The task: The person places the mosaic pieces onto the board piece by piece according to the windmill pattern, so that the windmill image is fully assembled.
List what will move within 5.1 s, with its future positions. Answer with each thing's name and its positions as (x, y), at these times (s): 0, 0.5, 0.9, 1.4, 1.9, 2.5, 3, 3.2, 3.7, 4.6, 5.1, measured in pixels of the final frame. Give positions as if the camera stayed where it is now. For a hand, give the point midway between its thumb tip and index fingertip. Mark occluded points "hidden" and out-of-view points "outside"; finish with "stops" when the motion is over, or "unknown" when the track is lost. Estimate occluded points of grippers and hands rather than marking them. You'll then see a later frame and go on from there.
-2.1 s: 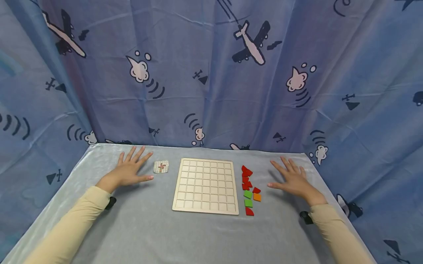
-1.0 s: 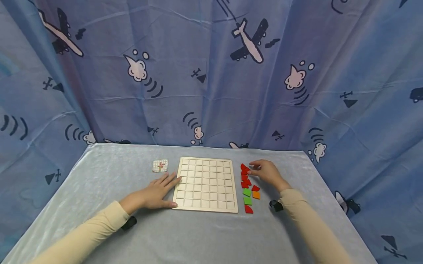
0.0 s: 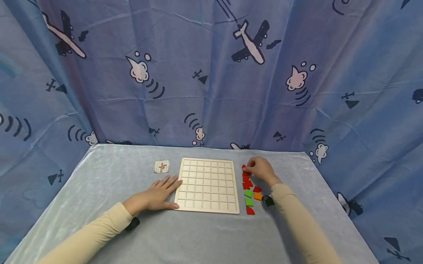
red quarter-circle mosaic piece: (245, 174) (246, 173) (245, 173) (246, 173) (245, 172) (234, 170) (223, 168) (218, 167) (210, 167) stops
right hand: (253, 169) (253, 173) (253, 173) (253, 173) (252, 172) (241, 170) (230, 168) (225, 168) (218, 168) stops

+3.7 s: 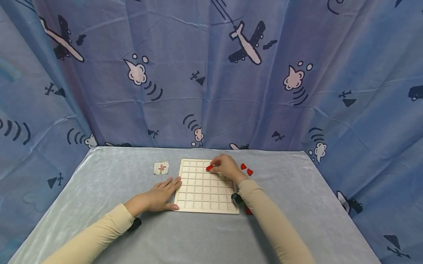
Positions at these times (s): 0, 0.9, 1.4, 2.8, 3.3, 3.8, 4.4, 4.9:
right hand: (217, 168) (215, 169) (214, 169) (215, 170) (223, 164) (251, 164) (258, 171) (259, 173)

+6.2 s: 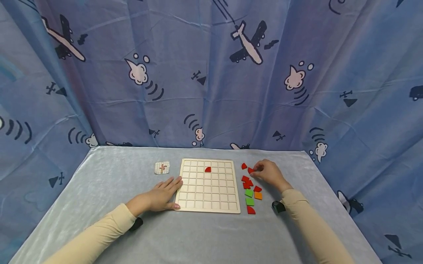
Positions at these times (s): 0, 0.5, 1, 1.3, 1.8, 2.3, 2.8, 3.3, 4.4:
red quarter-circle mosaic piece: (251, 170) (241, 170) (230, 173) (222, 173) (211, 175) stops
right hand: (259, 173) (249, 172) (239, 173) (231, 174) (220, 175) stops

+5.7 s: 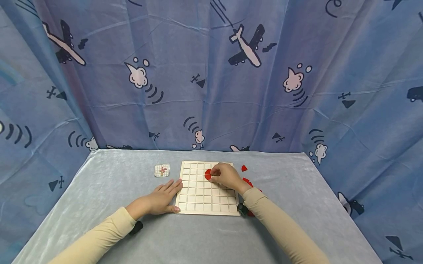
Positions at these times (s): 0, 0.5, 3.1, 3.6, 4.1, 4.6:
right hand: (218, 177) (218, 177) (252, 167) stops

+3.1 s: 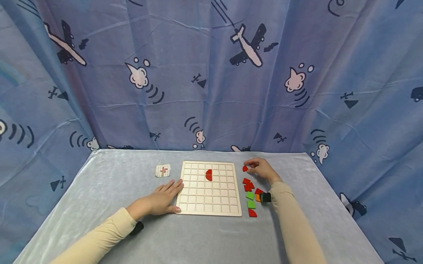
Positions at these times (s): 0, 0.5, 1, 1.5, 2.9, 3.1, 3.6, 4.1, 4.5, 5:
red quarter-circle mosaic piece: (245, 169) (245, 168) (244, 169) (244, 168) (243, 167) (243, 167) (244, 166) (244, 166) (241, 168) (231, 173)
right hand: (253, 167) (253, 167) (253, 167) (252, 168) (251, 168) (251, 168) (253, 166) (253, 167) (250, 168) (240, 172)

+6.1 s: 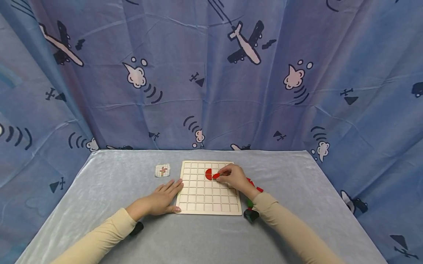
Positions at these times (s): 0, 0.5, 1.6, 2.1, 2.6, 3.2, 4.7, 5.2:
right hand: (225, 176) (225, 177) (224, 177) (225, 177) (225, 177) (224, 177) (243, 168) (255, 173)

